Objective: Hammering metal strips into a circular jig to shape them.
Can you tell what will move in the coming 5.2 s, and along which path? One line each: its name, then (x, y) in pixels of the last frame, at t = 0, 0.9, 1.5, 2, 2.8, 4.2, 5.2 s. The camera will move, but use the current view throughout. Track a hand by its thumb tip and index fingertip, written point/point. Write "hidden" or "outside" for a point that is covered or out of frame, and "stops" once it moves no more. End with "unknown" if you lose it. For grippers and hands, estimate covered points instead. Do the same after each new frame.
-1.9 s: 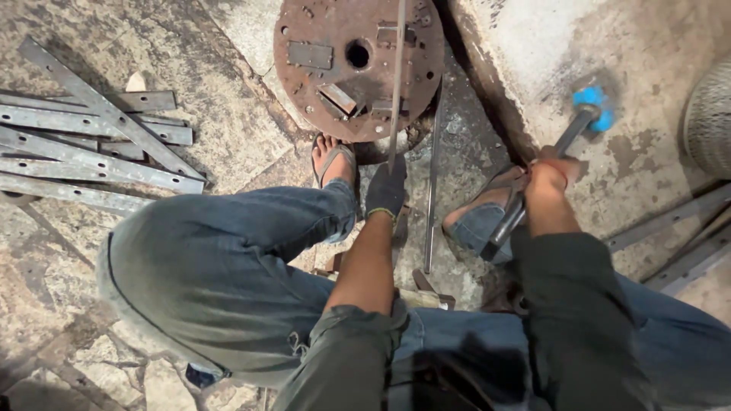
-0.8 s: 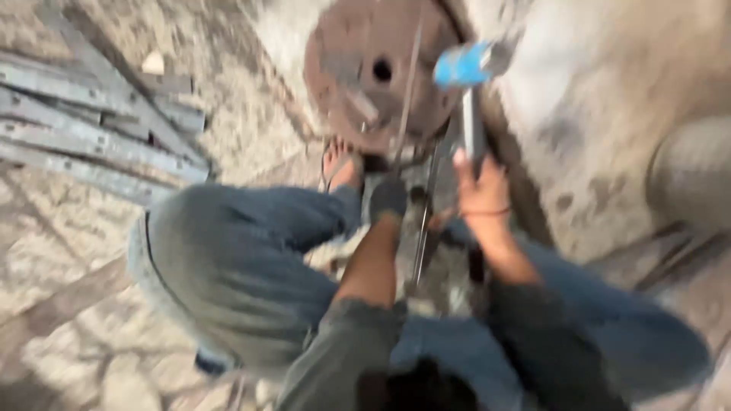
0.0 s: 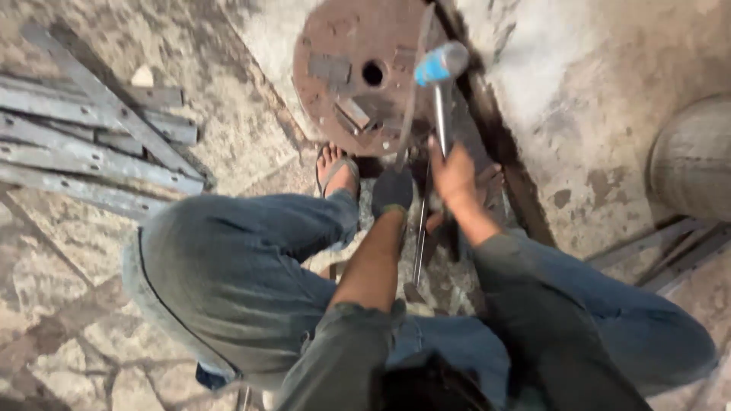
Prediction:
blue-headed hammer with steel handle: (442, 114) (458, 117) (439, 139) (537, 179) (580, 169) stops
flat metal strip with holes: (415, 91) (410, 87) (418, 80) (427, 105) (449, 149) (526, 198) (514, 206)
narrow square steel bar: (425, 200) (425, 200) (425, 200) (425, 200) (425, 200) (419, 233) (435, 196)
left hand: (407, 167)/(400, 173) (404, 166)/(402, 172) (417, 162)/(408, 159) (427, 175)/(403, 180) (463, 193)/(449, 187) (420, 198)/(394, 193) (428, 193)/(416, 186)
right hand: (433, 142)/(449, 149) (441, 154)/(456, 160) (427, 169)/(453, 159) (516, 178)/(523, 182) (458, 155)/(455, 160) (512, 213)/(509, 220) (499, 225)/(497, 230)

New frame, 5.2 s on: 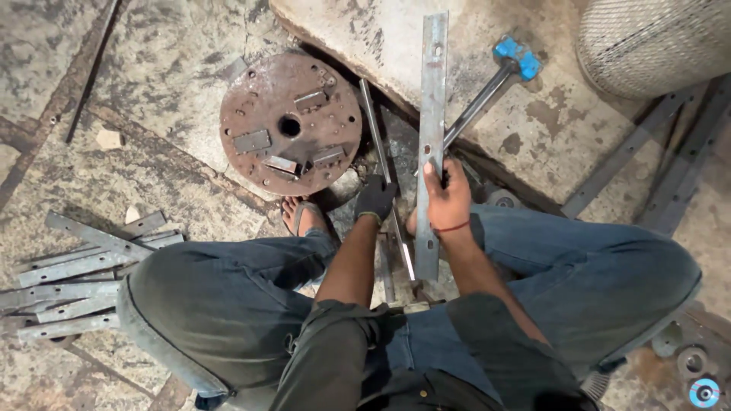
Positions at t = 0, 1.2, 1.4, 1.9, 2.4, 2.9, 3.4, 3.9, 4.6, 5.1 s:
flat metal strip with holes: (431, 146) (461, 131) (462, 128) (465, 130) (466, 134) (468, 131) (497, 132) (471, 143) (473, 141) (477, 145)
narrow square steel bar: (387, 179) (442, 128) (447, 128) (449, 128) (450, 135) (453, 131) (438, 125) (452, 136) (459, 140) (463, 147)
left hand: (394, 184)/(384, 185) (436, 115)/(439, 97) (441, 116)/(443, 98) (444, 115)/(447, 99) (446, 117)/(451, 102) (446, 115)/(451, 100) (435, 105)/(441, 86) (450, 112)/(454, 96) (457, 119)/(459, 103) (461, 123)/(466, 111)
right hand: (428, 167)/(432, 174) (457, 152)/(454, 154) (457, 151)/(454, 153) (459, 149)/(458, 148) (460, 150)/(458, 151) (461, 151)/(460, 147) (507, 139)/(486, 143) (469, 150)/(473, 143) (470, 148)/(476, 141) (473, 146)/(480, 138)

